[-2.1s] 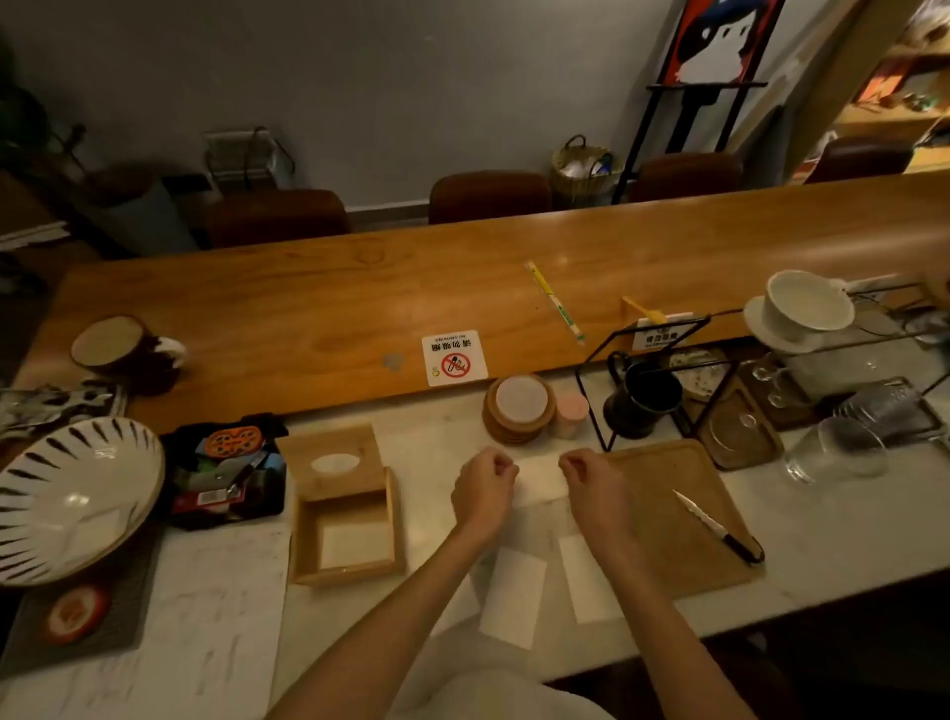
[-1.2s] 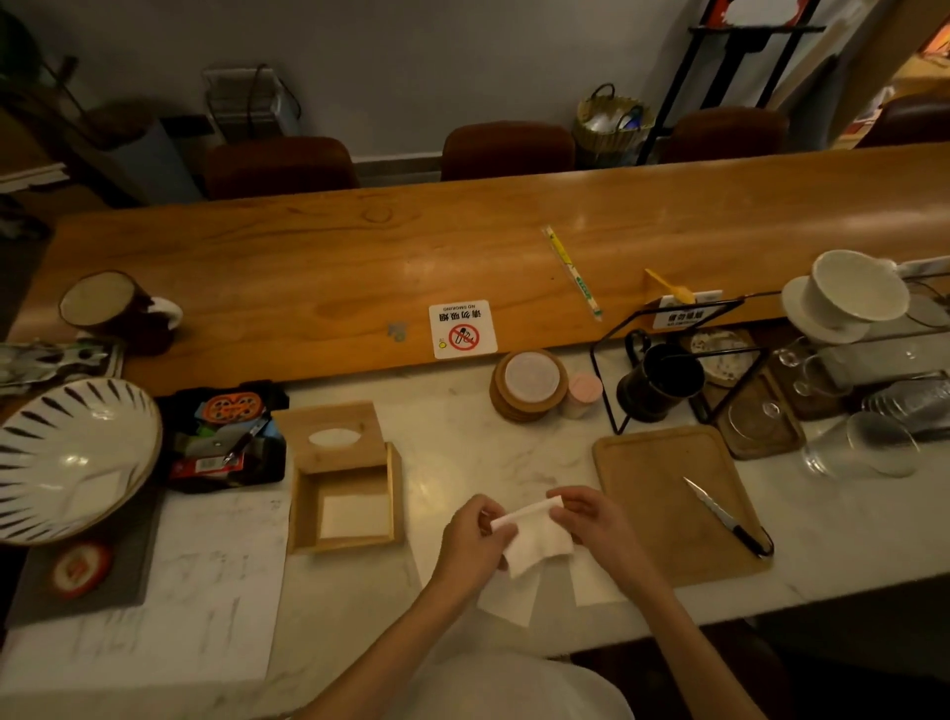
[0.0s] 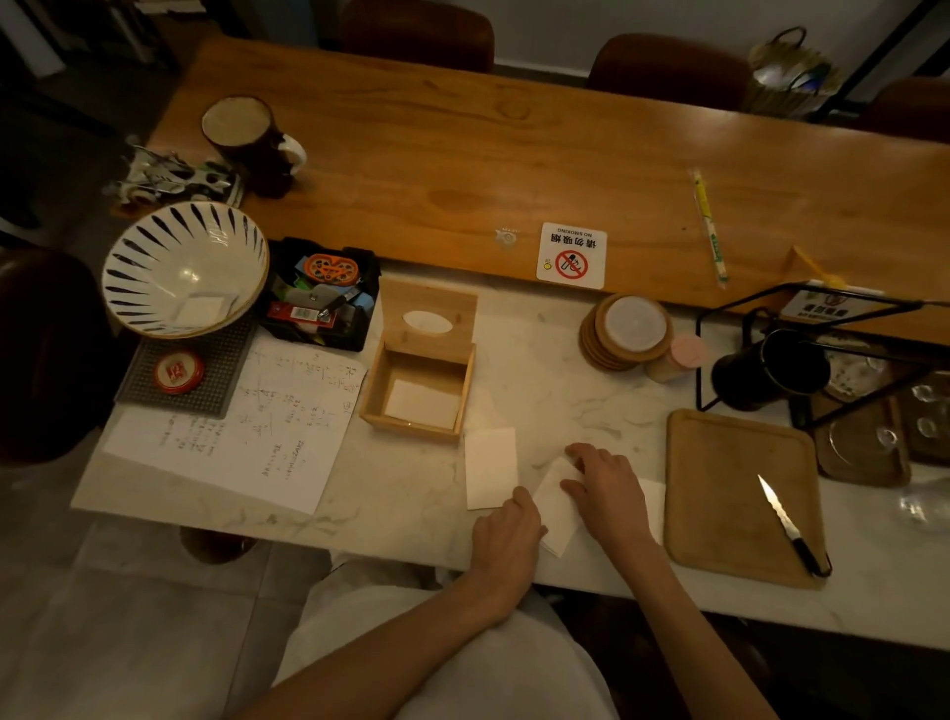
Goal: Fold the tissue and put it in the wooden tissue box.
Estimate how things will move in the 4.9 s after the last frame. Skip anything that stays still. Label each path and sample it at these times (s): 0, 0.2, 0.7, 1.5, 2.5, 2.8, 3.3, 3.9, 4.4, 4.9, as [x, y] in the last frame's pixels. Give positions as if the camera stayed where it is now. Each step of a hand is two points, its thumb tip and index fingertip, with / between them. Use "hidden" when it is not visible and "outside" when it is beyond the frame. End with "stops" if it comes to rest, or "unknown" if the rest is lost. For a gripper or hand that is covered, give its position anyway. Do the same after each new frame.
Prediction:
thin stack of folded white tissues: [558, 505] [558, 508] [506, 473] [513, 483] [545, 480] [564, 476] [647, 520] [549, 473] [530, 465] [528, 461]
left hand: [561, 585]/[533, 547] [557, 561]/[530, 534] [497, 487]/[487, 499] [499, 491]/[483, 477] [525, 472]/[540, 432] [551, 456]/[551, 429] [649, 510]/[670, 479] [524, 474]/[531, 465] [498, 468]/[519, 436] [502, 462]/[519, 448]
right hand: [566, 482]/[570, 452] [567, 479]/[567, 465] [511, 439]/[502, 431] [526, 460]/[526, 451] [555, 486]/[589, 445] [584, 487]/[589, 476] [648, 541]/[658, 547] [574, 483]/[592, 449] [533, 477]/[560, 426] [553, 468]/[549, 454]

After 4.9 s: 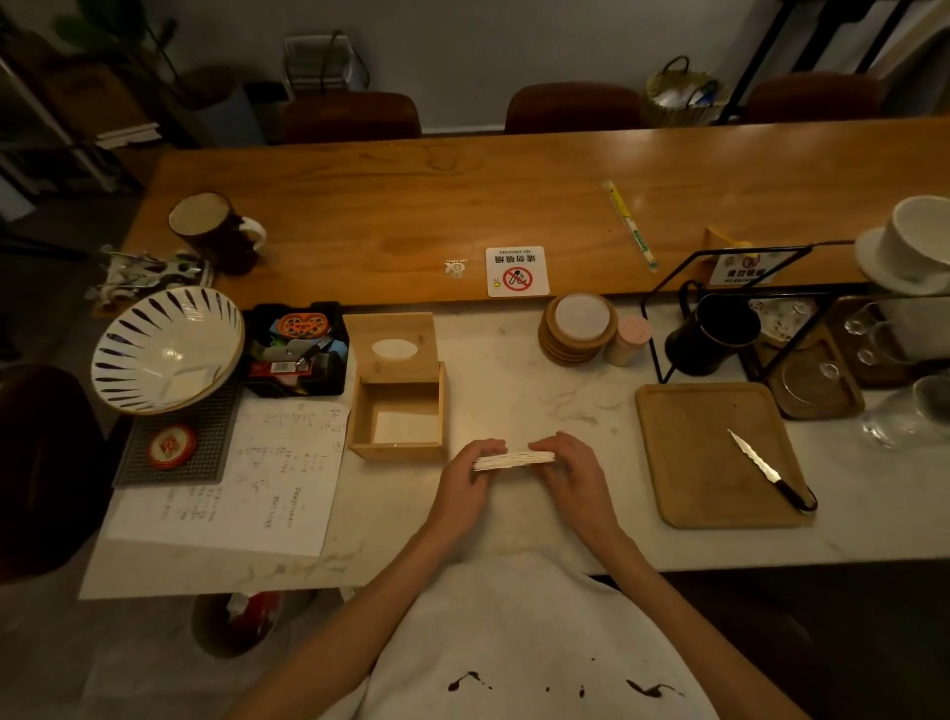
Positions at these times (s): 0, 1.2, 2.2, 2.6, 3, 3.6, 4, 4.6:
thin stack of folded white tissues: [514, 460] [376, 405] [385, 427] [385, 427] [384, 434] [394, 428] [401, 423] [402, 423]
left hand: [490, 467]/[503, 450] [351, 419]/[358, 396] [359, 424]/[356, 392] [357, 428]/[358, 398] [354, 424]/[358, 397] [354, 426]/[352, 394] [370, 424]/[388, 400] [376, 418]/[386, 398]
right hand: [537, 460]/[532, 449] [402, 399]/[388, 377] [397, 433]/[396, 404] [394, 433]/[389, 407] [375, 426]/[392, 417] [371, 435]/[387, 408] [433, 414]/[436, 410] [429, 416]/[422, 402]

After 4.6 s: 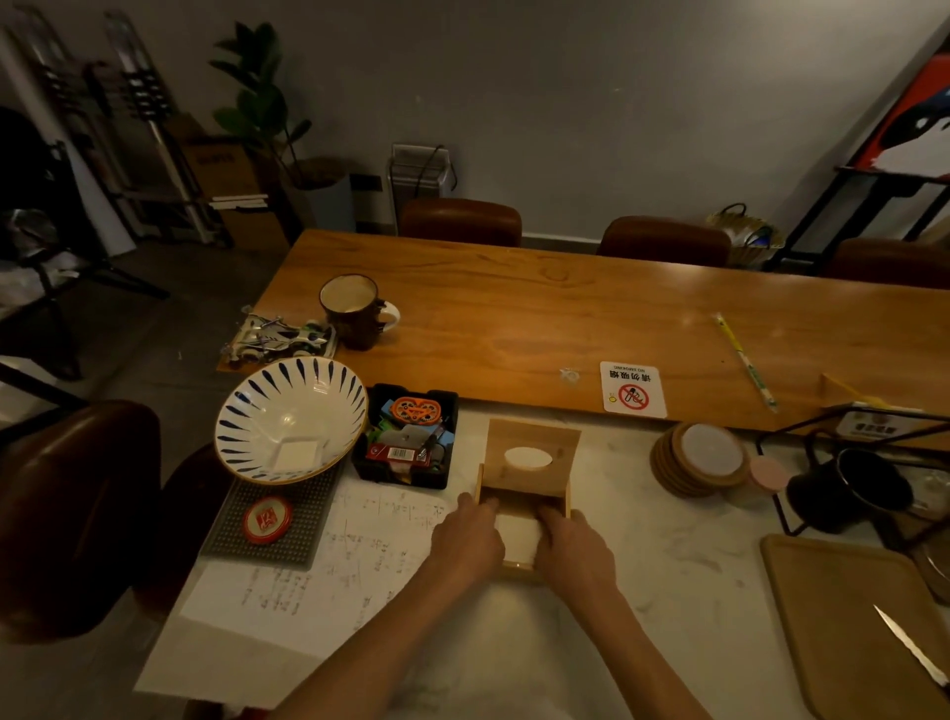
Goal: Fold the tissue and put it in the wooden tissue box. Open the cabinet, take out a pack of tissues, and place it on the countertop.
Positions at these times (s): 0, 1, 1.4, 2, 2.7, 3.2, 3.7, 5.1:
left hand: [489, 525]/[497, 502] [472, 667]/[448, 606] [472, 663]/[455, 601] [467, 663]/[454, 601] outside/[459, 685] outside/[470, 687] outside [248, 665]/[225, 664]
right hand: [546, 533]/[534, 513] [565, 658]/[601, 602] [565, 661]/[597, 604] [583, 674]/[593, 619] outside/[592, 706] outside outside [386, 595]/[379, 595]

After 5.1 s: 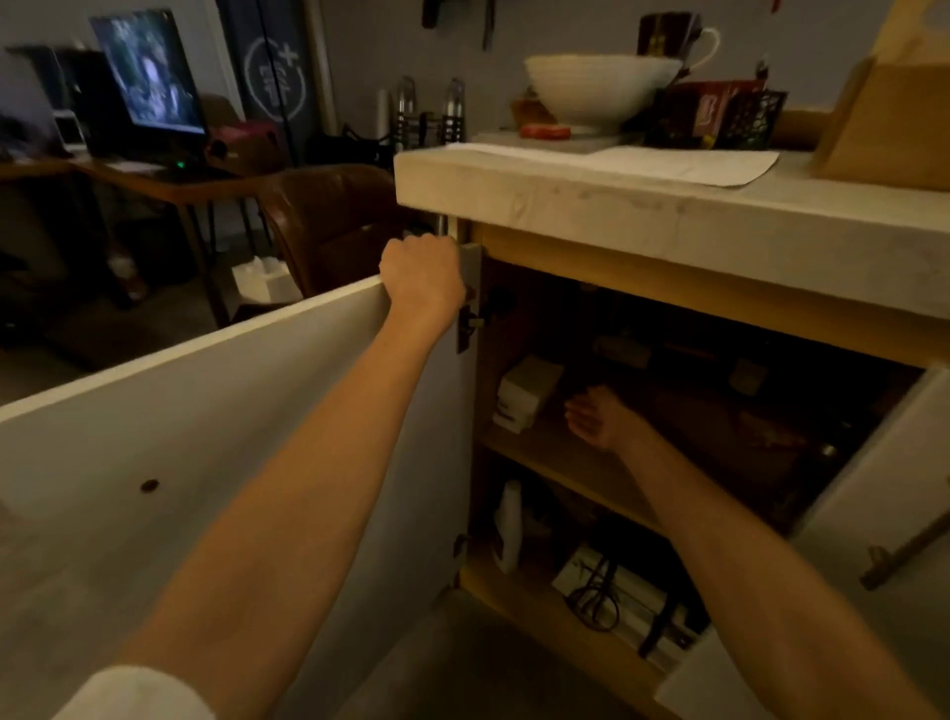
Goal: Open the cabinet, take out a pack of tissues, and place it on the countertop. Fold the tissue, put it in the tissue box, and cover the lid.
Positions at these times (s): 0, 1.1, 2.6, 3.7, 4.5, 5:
white cabinet door: [223, 520] [232, 509] [507, 623] [623, 449] [638, 356] [638, 356]
thick pack of white tissues: [528, 386] [525, 384] [844, 241] outside outside outside
left hand: [459, 277]/[439, 266] [448, 277]/[433, 260] [578, 593]/[521, 427] [873, 399]/[744, 337] [881, 364]/[831, 404] outside
right hand: [584, 387]/[567, 401] [532, 377]/[534, 390] [810, 275]/[822, 183] outside outside outside

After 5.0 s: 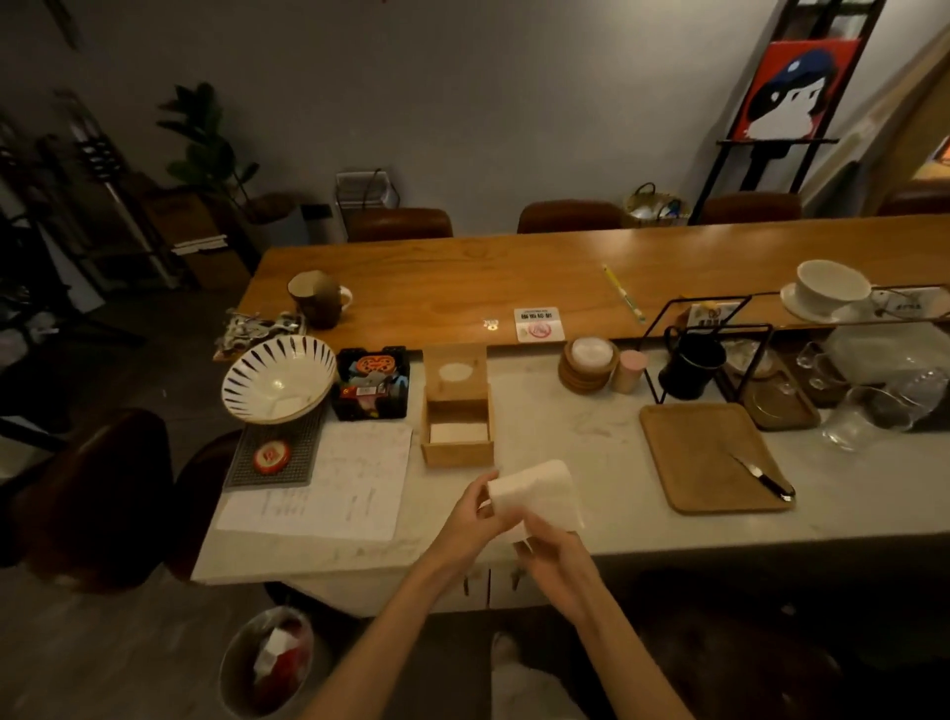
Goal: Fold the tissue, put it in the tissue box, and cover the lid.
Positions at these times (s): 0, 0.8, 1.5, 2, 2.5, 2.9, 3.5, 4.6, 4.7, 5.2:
thick pack of white tissues: [534, 499] [534, 487] [534, 491] [545, 491] [535, 491] [525, 509] [483, 408] [470, 447] [470, 448] [457, 447]
left hand: [524, 507]/[505, 477] [527, 491]/[519, 461] [525, 491]/[526, 468] [530, 477]/[525, 466] [520, 488]/[518, 471] [514, 504]/[514, 473] [432, 441]/[427, 409] [434, 452]/[429, 417] stops
right hand: [521, 523]/[521, 497] [552, 488]/[564, 454] [558, 484]/[555, 466] [570, 472]/[562, 468] [560, 484]/[553, 468] [540, 513]/[524, 489] [475, 394]/[467, 373] [451, 425]/[441, 421] [448, 424]/[442, 422] [447, 433]/[438, 419]

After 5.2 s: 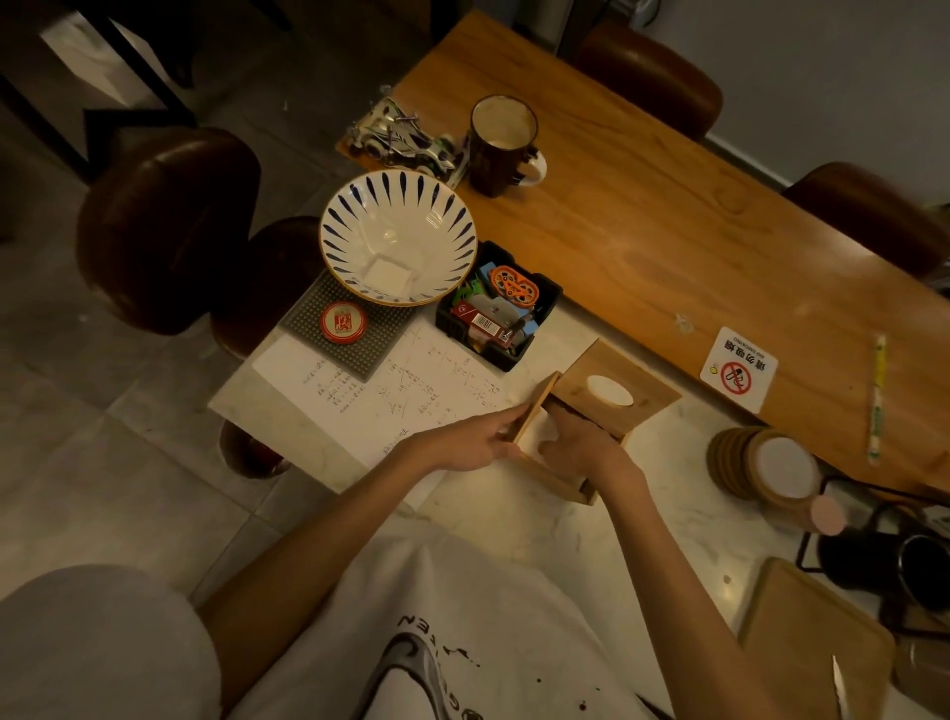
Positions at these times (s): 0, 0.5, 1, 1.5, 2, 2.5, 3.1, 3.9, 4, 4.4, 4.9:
wooden tissue box lid: [612, 389] [612, 389] [612, 389] [612, 389] [610, 390] [570, 437] stops
left hand: [517, 453]/[536, 402] [515, 453]/[534, 405] [516, 451]/[531, 412] [530, 445]/[523, 382] [594, 323]/[600, 379] [548, 443]/[554, 385] [541, 440]/[545, 392] [541, 435]/[538, 395] [543, 435]/[537, 395] [546, 435]/[577, 402] [573, 425]/[576, 429]
right hand: [547, 444]/[544, 408] [545, 446]/[540, 408] [539, 441]/[539, 416] [562, 433]/[551, 414] [714, 420]/[631, 409] [582, 458]/[619, 410] [572, 424]/[565, 435] [577, 428]/[571, 433] [580, 431]/[574, 433] [584, 463]/[585, 463] [578, 448]/[586, 440]

